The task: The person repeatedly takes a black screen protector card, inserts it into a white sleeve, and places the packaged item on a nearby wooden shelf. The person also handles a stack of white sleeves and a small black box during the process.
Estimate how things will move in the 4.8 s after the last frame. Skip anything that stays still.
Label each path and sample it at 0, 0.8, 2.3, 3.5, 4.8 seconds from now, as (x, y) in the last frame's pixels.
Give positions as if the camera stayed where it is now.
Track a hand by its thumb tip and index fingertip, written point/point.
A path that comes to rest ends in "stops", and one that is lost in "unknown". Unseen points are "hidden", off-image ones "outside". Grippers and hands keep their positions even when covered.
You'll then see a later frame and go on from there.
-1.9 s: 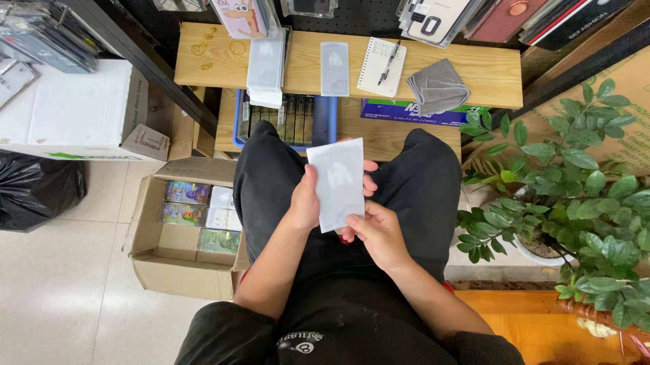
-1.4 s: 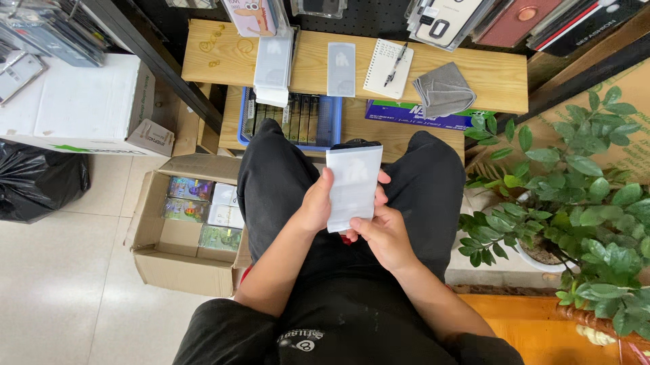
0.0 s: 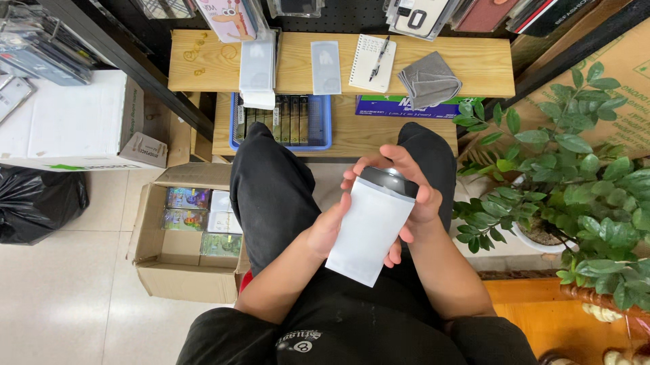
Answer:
white sleeve: (369, 231) (362, 242) (340, 232) stops
black screen protector: (388, 181) (383, 182) (343, 179) (340, 173) (345, 178)
left hand: (347, 192)/(393, 213) (347, 172)/(406, 201) (310, 158)/(376, 162) (306, 155)/(367, 156) (314, 158)/(370, 163)
right hand: (427, 198)/(383, 148) (437, 137)/(403, 111) (404, 146)/(417, 131) (409, 146)/(421, 131) (382, 172)/(386, 134)

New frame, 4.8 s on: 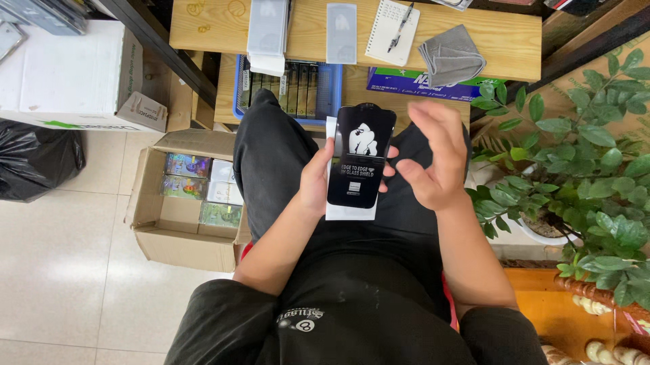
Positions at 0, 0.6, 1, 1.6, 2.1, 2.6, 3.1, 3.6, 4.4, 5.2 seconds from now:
white sleeve: (349, 212) (350, 209) (336, 205) (349, 208) (342, 209) (328, 203) (341, 198) (340, 197) (336, 206) (352, 219)
black screen protector: (361, 156) (360, 153) (352, 148) (355, 152) (354, 155) (343, 145) (333, 141) (333, 139) (341, 147) (359, 161)
left hand: (329, 131)/(388, 141) (339, 135)/(376, 138) (330, 125)/(368, 136) (327, 127)/(376, 134) (327, 130)/(365, 143) (312, 117)/(365, 124) (297, 119)/(360, 116) (299, 126)/(351, 115) (305, 123)/(365, 120) (332, 139)/(387, 151)
right hand: (402, 152)/(410, 111) (368, 178)/(373, 117) (349, 209)/(348, 157) (374, 199)/(375, 145) (347, 198)/(347, 139) (330, 239)/(320, 191) (357, 221)/(352, 173) (328, 242)/(320, 197) (360, 230)/(352, 184) (384, 203)/(378, 135)

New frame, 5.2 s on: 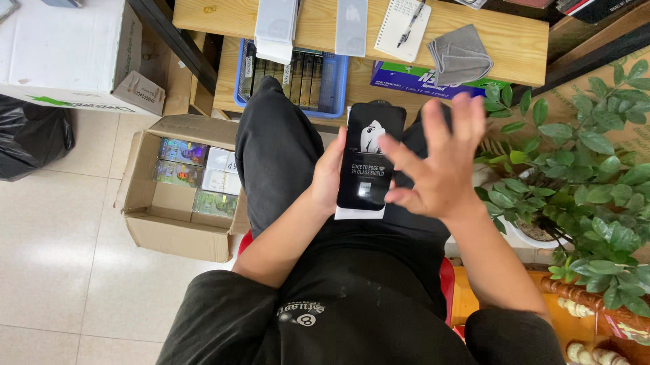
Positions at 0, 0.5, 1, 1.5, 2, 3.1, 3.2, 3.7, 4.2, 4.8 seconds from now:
white sleeve: (359, 213) (361, 215) (363, 218) (357, 213) (359, 213) (345, 181) (346, 181) (345, 182) (343, 179) (346, 174)
black screen protector: (370, 155) (373, 160) (377, 166) (366, 158) (362, 153) (339, 127) (339, 128) (344, 130) (349, 132) (356, 134)
left hand: (343, 131)/(398, 146) (351, 136)/(394, 134) (353, 145)/(407, 161) (333, 140)/(396, 153) (333, 117)/(390, 135) (313, 105)/(354, 106) (312, 104)/(351, 97) (312, 104)/(353, 97) (320, 107)/(327, 82) (331, 107)/(333, 80)
right hand: (394, 198)/(394, 129) (369, 216)/(347, 162) (384, 186)/(381, 107) (384, 176)/(384, 105) (389, 176)/(394, 100) (373, 226)/(365, 170) (372, 219)/(367, 167) (354, 216)/(349, 176) (359, 221)/(349, 183) (372, 227)/(362, 187)

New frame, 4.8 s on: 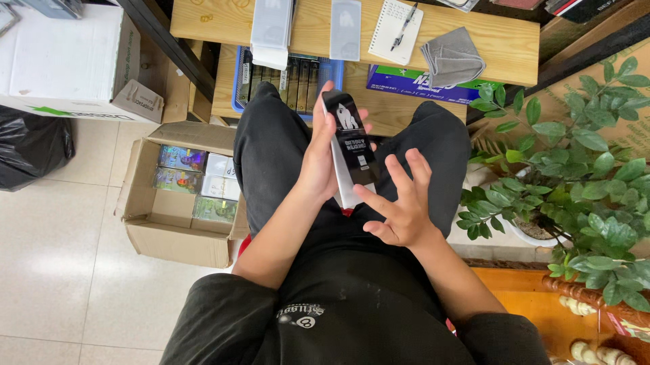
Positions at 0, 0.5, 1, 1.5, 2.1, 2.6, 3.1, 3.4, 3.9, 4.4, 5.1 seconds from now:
white sleeve: (342, 177) (358, 170) (374, 169) (380, 167) (351, 159) (340, 150) (343, 153) (346, 155) (351, 156) (352, 158) (369, 167)
black screen protector: (351, 138) (369, 150) (387, 162) (397, 157) (425, 160) (427, 158) (424, 153) (424, 150) (423, 151) (420, 149) (415, 139)
left hand: (326, 112)/(328, 86) (362, 143)/(362, 100) (382, 166)/(396, 124) (397, 180)/(379, 118) (354, 145)/(348, 99) (338, 143)/(320, 88) (340, 139)/(331, 88) (342, 141)/(336, 91) (344, 139)/(351, 96) (344, 139)/(357, 103) (361, 147)/(384, 121)
right hand: (369, 229)/(358, 189) (388, 225)/(368, 181) (409, 204)/(388, 146) (429, 167)/(399, 122) (466, 147)/(425, 102) (492, 137)/(412, 108) (483, 132)/(431, 94) (479, 127)/(434, 91) (479, 127)/(428, 92) (477, 127)/(431, 90) (463, 113)/(426, 81)

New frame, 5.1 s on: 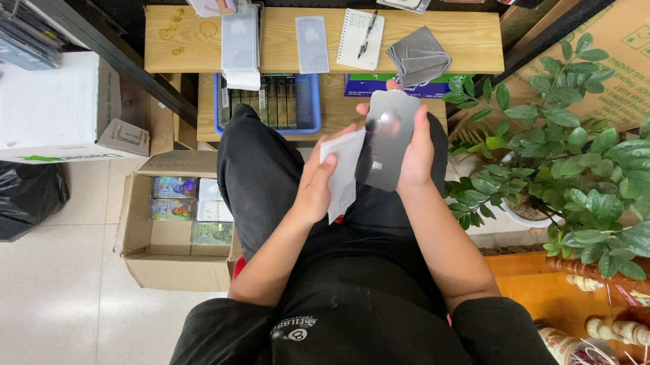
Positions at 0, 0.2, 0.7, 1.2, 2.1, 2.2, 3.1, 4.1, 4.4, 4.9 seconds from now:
white sleeve: (343, 172) (344, 171) (344, 205) (348, 193) (356, 168) (352, 170) (347, 179) (360, 199) (360, 203) (362, 196)
black screen protector: (387, 140) (378, 139) (364, 152) (414, 147) (434, 167) (412, 165) hidden (410, 149) (407, 149) (401, 138)
left hand: (332, 154)/(351, 127) (341, 155)/(358, 125) (345, 155)/(367, 147) (357, 157)/(368, 160) (347, 161)/(349, 158) (344, 155)/(345, 154) (359, 161)/(355, 147) (366, 181)/(367, 181) (367, 185)/(370, 186) (368, 174)/(370, 178)
right hand: (427, 109)/(390, 83) (410, 109)/(391, 83) (377, 125)/(388, 88) (492, 112)/(430, 83) (468, 148)/(424, 121) (398, 177)/(375, 148) (375, 172)/(363, 152) (477, 117)/(389, 106) (467, 111)/(380, 107) (454, 86)/(386, 85)

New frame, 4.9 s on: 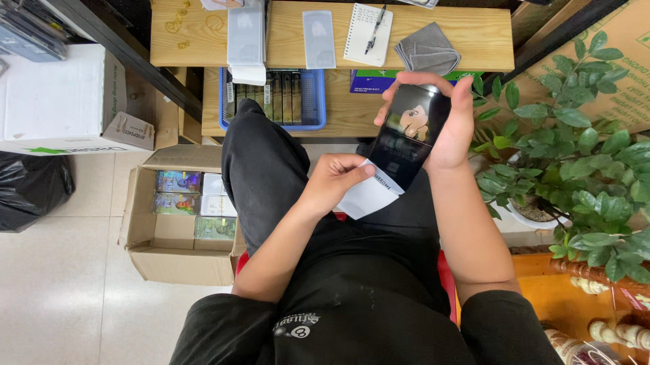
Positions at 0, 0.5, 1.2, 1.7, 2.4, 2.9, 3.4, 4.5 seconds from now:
white sleeve: (368, 194) (370, 190) (363, 184) (352, 163) (345, 150) (292, 74) (243, 37) (244, 32)
black screen protector: (409, 136) (407, 132) (379, 141) hidden hidden hidden hidden hidden
white sleeve: (319, 40) (319, 40) (319, 40) (319, 40) (319, 40) (319, 40) (319, 40) (329, 57)
left hand: (374, 171)/(376, 175) (373, 163)/(374, 175) (351, 145)/(349, 146) (333, 135)/(331, 132) (347, 142)/(340, 135) (280, 94)/(275, 76) (226, 50)/(230, 41) (320, 83)/(309, 79)
right hand: (466, 83)/(395, 81) (466, 89)/(405, 85) (420, 119)/(366, 125) (360, 148)/(362, 126) (351, 152)/(357, 126) (355, 117)/(349, 118) (326, 148)/(324, 148) (348, 113)/(348, 110)

